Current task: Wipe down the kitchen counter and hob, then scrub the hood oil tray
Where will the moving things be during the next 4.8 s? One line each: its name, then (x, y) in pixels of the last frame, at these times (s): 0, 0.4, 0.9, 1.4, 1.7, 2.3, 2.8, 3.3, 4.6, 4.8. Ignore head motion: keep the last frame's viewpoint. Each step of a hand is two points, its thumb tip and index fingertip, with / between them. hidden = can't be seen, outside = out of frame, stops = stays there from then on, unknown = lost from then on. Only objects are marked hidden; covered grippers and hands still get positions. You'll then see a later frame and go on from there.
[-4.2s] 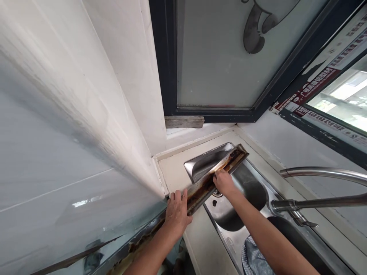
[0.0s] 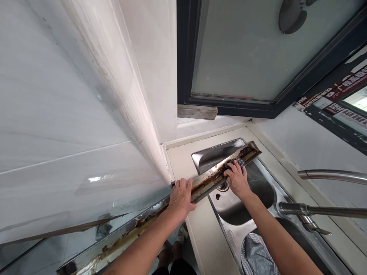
right hand: (229, 176)/(225, 177) (231, 175)/(226, 175) (230, 177)/(225, 177) (230, 177)/(225, 176) (231, 181)/(225, 178) (231, 184)/(225, 176) (227, 174)/(226, 172) (221, 171)/(221, 174) (235, 190)/(232, 186) (234, 169)/(232, 162)

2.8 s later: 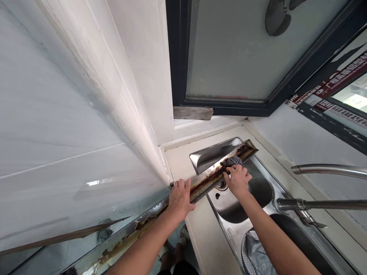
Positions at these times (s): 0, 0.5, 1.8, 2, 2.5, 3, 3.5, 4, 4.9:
steel wool scrubber: (233, 162) (233, 162) (233, 162) (230, 162) (217, 174) (217, 174) (213, 170) (238, 151) (211, 176)
left hand: (192, 206)/(190, 181) (192, 206)/(189, 182) (192, 205)/(189, 181) (191, 205)/(189, 180) (186, 208)/(183, 183) stops
right hand: (224, 173)/(224, 171) (219, 171)/(219, 173) (233, 188)/(230, 185) (232, 167)/(230, 160) (229, 158)/(226, 160) (241, 155)/(236, 154) (216, 168)/(212, 165) (236, 154)/(233, 152) (214, 171)/(214, 174)

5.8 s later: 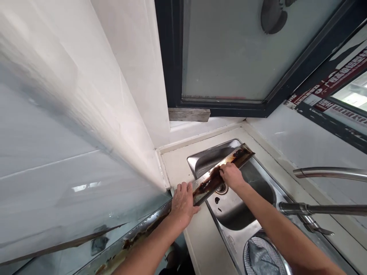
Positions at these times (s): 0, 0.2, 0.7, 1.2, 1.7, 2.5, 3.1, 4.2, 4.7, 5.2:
steel wool scrubber: (222, 170) (213, 180) (210, 181) (213, 178) (220, 173) (211, 177) hidden (232, 156) (240, 150) (239, 149)
right hand: (220, 172)/(220, 172) (213, 179)/(213, 179) (213, 178)/(213, 179) (216, 176)/(216, 178) (219, 172)/(220, 175) (211, 174)/(212, 177) (204, 176)/(204, 180) (230, 157)/(230, 159) (238, 152)/(237, 155) (239, 152)/(238, 153)

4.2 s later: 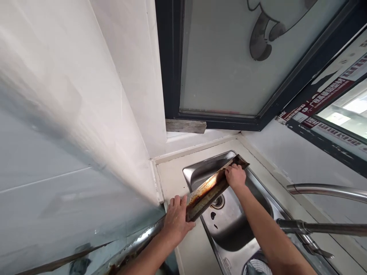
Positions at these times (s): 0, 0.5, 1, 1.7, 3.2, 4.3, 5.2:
long greasy metal oil tray: (192, 206) (192, 208) (192, 209) (191, 210) (189, 209) (198, 224) (198, 225)
steel wool scrubber: (229, 169) (236, 162) (235, 161) (239, 160) (239, 173) (249, 198) (260, 196)
left hand: (191, 225)/(187, 198) (192, 227)/(187, 199) (191, 226)/(187, 199) (192, 227)/(187, 199) (183, 227)/(184, 199) (197, 243)/(195, 211) (194, 244)/(195, 212)
right hand: (226, 170)/(227, 172) (234, 165)/(234, 167) (235, 164)/(235, 165) (237, 162)/(237, 166) (238, 175)/(237, 176) (252, 198)/(251, 197) (259, 196)/(258, 198)

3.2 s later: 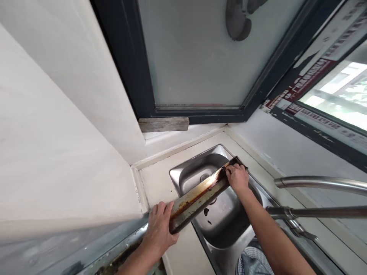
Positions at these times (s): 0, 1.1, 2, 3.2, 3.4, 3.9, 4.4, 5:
long greasy metal oil tray: (178, 215) (189, 230) (189, 231) (190, 232) (190, 230) (183, 229) stops
steel wool scrubber: (229, 167) (240, 192) (250, 189) (252, 188) (252, 188) (247, 188) (243, 189) (254, 173)
left hand: (173, 236)/(173, 205) (189, 251)/(185, 216) (186, 252)/(185, 217) (186, 254)/(185, 218) (186, 253)/(185, 218) (176, 250)/(175, 220) (177, 251)/(178, 215) (176, 252)/(177, 215)
right hand: (227, 170)/(227, 170) (242, 192)/(242, 191) (249, 189)/(248, 190) unknown

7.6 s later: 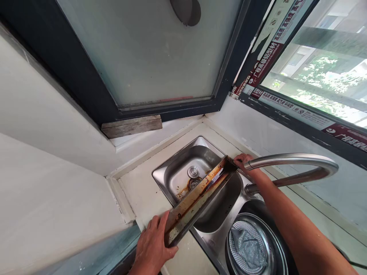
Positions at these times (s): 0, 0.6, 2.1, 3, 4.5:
steel wool scrubber: hidden (225, 165) (225, 160) (227, 160) (232, 166)

